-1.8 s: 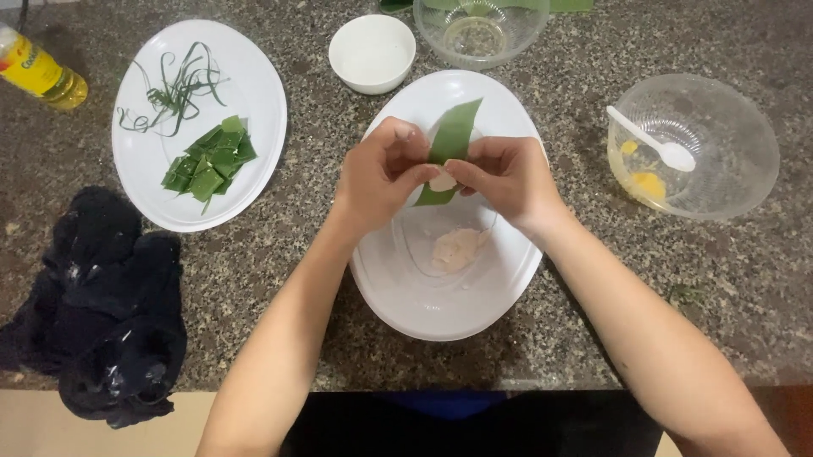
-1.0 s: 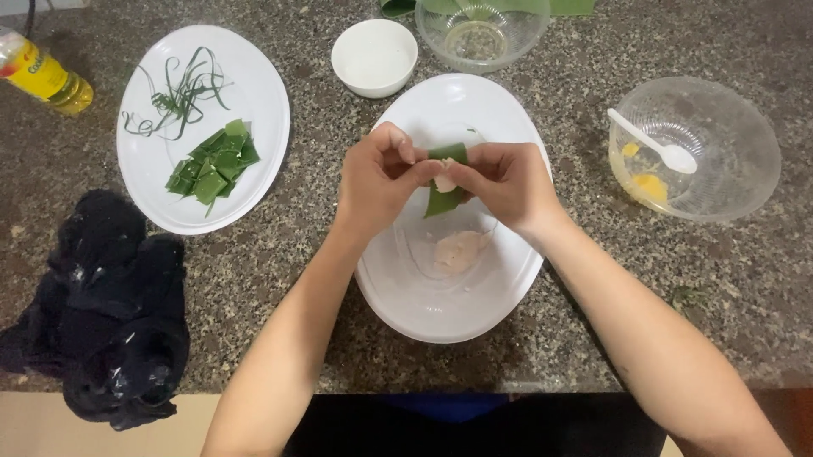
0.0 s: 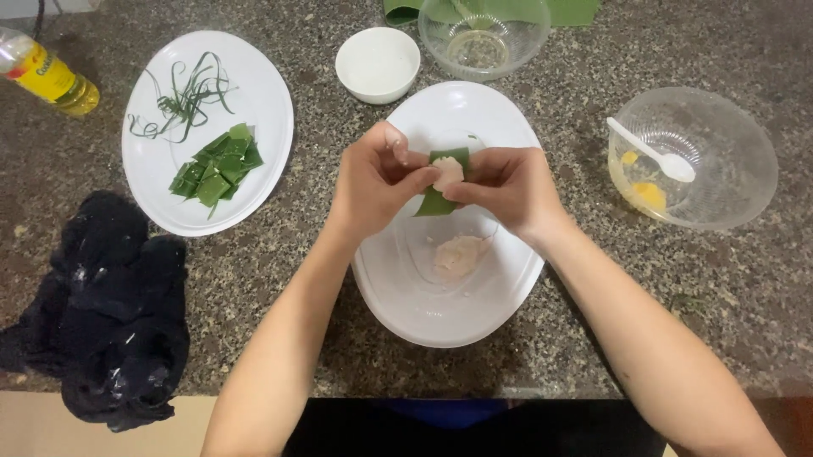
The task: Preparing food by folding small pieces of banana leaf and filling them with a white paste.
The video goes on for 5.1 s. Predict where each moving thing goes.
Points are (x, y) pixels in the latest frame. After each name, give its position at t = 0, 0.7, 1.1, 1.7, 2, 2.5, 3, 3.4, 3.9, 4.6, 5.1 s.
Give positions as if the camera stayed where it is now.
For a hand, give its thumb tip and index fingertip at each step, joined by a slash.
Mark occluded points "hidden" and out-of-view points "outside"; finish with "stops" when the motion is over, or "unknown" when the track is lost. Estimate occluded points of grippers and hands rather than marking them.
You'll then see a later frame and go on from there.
banana leaf strip with white paste: (445, 178) (440, 173) (433, 157) (444, 172) (438, 150) (422, 144) (426, 153) stops
left hand: (438, 171)/(410, 159) (441, 169)/(406, 158) (434, 166)/(405, 162) (433, 157)/(408, 159) (424, 146)/(405, 142) (437, 167)/(408, 153) (434, 168)/(407, 160) (434, 171)/(410, 167) (441, 194)/(412, 175) (440, 182)/(416, 176) (437, 169)/(414, 168)
right hand: (440, 185)/(446, 176) (438, 184)/(450, 169) (437, 196)/(448, 166) (436, 175)/(436, 195) (436, 179)/(434, 204) (442, 179)/(445, 216) (444, 175)/(455, 217) (438, 179)/(456, 222) (438, 191)/(448, 231) (456, 171)/(454, 214) (460, 173)/(467, 207)

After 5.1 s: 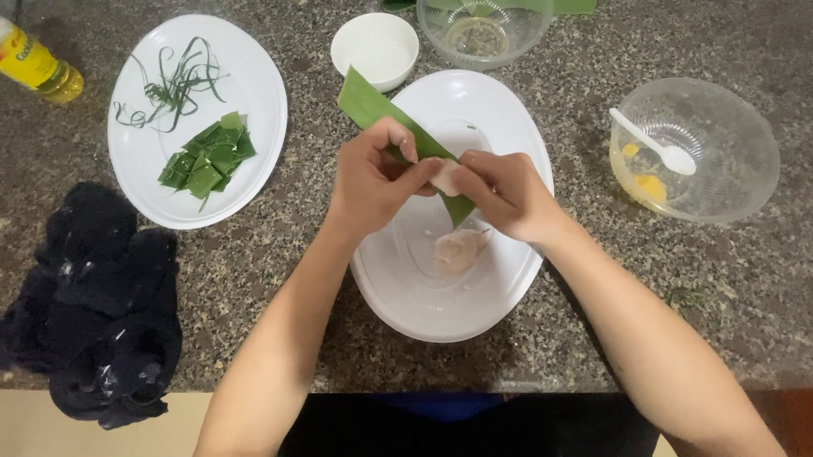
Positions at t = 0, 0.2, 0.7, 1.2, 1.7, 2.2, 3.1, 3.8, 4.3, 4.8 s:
left hand: (436, 161)/(412, 159) (433, 156)/(415, 152) (431, 151)/(425, 148) (442, 153)/(436, 151) (435, 151)/(427, 152) (429, 148)/(421, 151) (420, 141)/(416, 140) stops
right hand: (459, 164)/(466, 199) (457, 165)/(467, 196) (446, 175)/(479, 212) (446, 166)/(457, 210) (452, 161)/(469, 212) (446, 161)/(475, 207) (444, 167)/(460, 225) (460, 160)/(451, 211) (456, 159)/(468, 213) (445, 167)/(465, 214)

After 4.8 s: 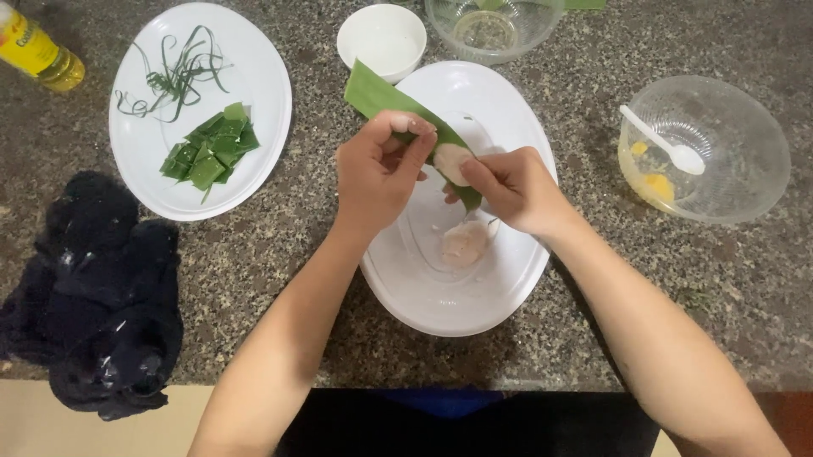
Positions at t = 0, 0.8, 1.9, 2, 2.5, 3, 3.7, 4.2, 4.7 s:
banana leaf strip with white paste: (428, 127) (432, 129) (441, 142) (447, 142) (506, 123) (516, 103) (495, 90) (492, 96) (493, 100)
white plastic spoon: (664, 143) (664, 143) (664, 143) (664, 143) (664, 143) (664, 143) (673, 81) (663, 108) (657, 117)
left hand: (427, 133)/(421, 135) (442, 143)/(431, 145) (450, 154)/(452, 147) (457, 162)/(462, 154) (478, 145)/(500, 140) (655, 123)/(689, 89) (697, 60)/(704, 62) (687, 79)/(697, 87) (672, 90)/(685, 94)
right hand: (455, 161)/(473, 210) (448, 168)/(455, 195) (453, 177)/(449, 180) (448, 185)/(450, 180) (480, 138)/(477, 148) (510, 134)/(506, 132) (533, 157)/(526, 160) (536, 185)/(528, 190) (536, 193)/(526, 201)

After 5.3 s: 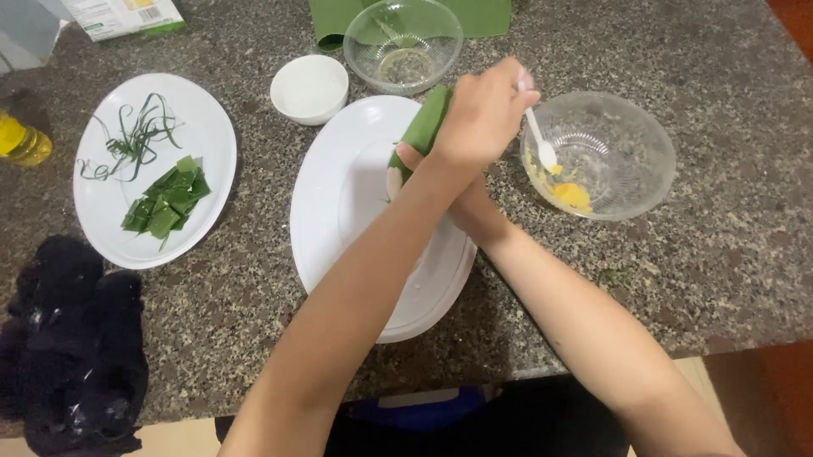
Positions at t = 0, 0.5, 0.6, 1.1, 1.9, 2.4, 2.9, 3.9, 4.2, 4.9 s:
banana leaf strip with white paste: (419, 132) (399, 153) (407, 150) (450, 131) (435, 139) (428, 143) (428, 147) (443, 130) stops
white plastic spoon: (536, 131) (555, 100) (552, 91) (558, 53) (526, 126) (365, 144) (342, 153) (347, 152) (318, 146) (356, 162)
left hand: (532, 91)/(524, 100) (506, 72)/(508, 68) (488, 69)/(493, 63) (465, 52)/(466, 50) (477, 106)/(477, 103) (296, 149)/(297, 145) (280, 161)/(275, 161) (298, 160)/(294, 156) (269, 155)/(266, 148) (308, 165)/(303, 159)
right hand: (430, 171)/(424, 191) (411, 148)/(405, 177) (410, 146)/(402, 176) (416, 135)/(399, 165) (415, 143)/(403, 150) (431, 131)/(410, 144) (435, 132)/(414, 147) (447, 121)/(423, 128) stops

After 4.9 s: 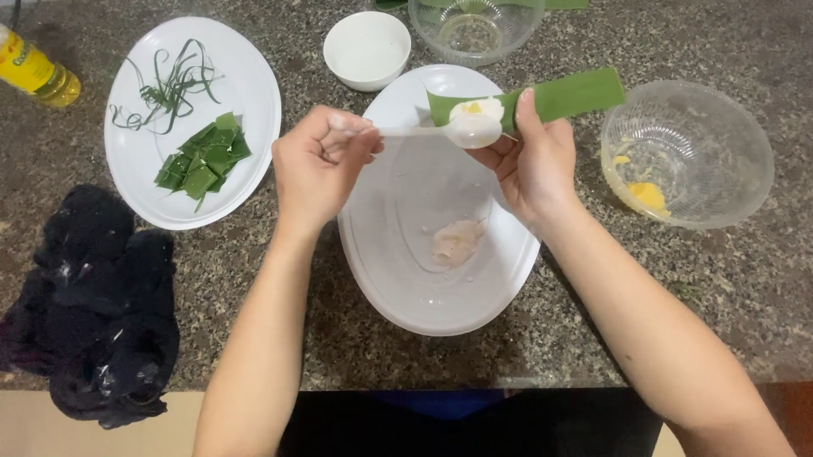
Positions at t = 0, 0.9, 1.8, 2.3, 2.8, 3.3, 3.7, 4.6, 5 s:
banana leaf strip with white paste: (523, 103) (523, 106) (524, 106) (516, 105) (492, 124) (488, 122) (486, 121) (487, 118) (471, 109)
white plastic spoon: (426, 131) (392, 125) (420, 130) (363, 108) (629, 176) (649, 165) stops
left hand: (373, 129)/(369, 121) (334, 118)/(328, 112) (368, 136)/(367, 130) (321, 107)/(318, 109) (641, 138)/(667, 124) (400, 139)/(421, 121) (420, 181)/(421, 172) (433, 180)/(422, 174) (427, 170)/(414, 165)
right hand: (533, 95)/(504, 98) (529, 95)/(503, 97) (531, 98)/(511, 102) (526, 87)/(503, 96) (543, 115)/(506, 119) (491, 102)/(470, 119) (483, 111)/(466, 126) (471, 123)/(458, 136) (438, 184)/(444, 132)

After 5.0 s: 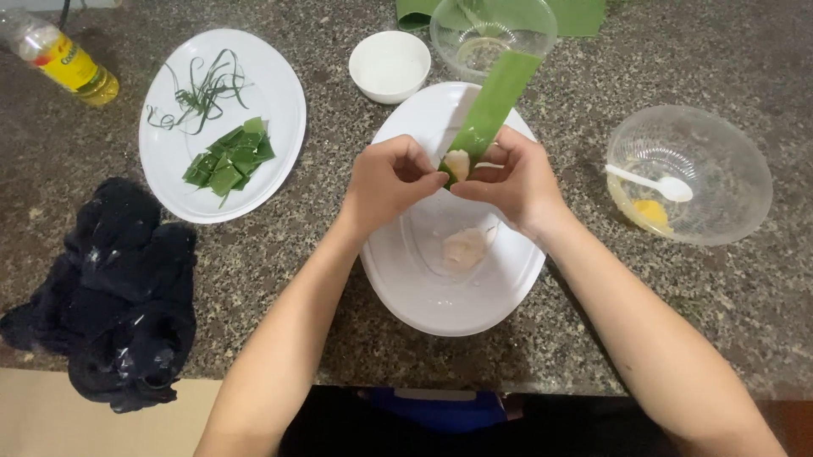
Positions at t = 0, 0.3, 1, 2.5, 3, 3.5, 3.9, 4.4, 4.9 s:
banana leaf strip with white paste: (486, 122) (485, 121) (462, 137) (472, 136) (470, 136) (470, 133) (477, 124) (477, 121) (483, 118)
left hand: (442, 176)/(431, 171) (450, 185)/(441, 167) (441, 171)/(437, 168) (379, 65)/(399, 85) (386, 73)/(400, 83) (370, 49)/(396, 59) (381, 50)/(378, 65) (321, 71)/(335, 87) (295, 148)/(305, 167)
right hand: (453, 190)/(460, 142) (452, 188)/(462, 139) (451, 189)/(448, 157) (464, 169)/(463, 165) (462, 169)/(459, 163) (465, 164)/(459, 164) (474, 160)/(471, 161) (466, 161)/(467, 164) (475, 154)/(472, 147)

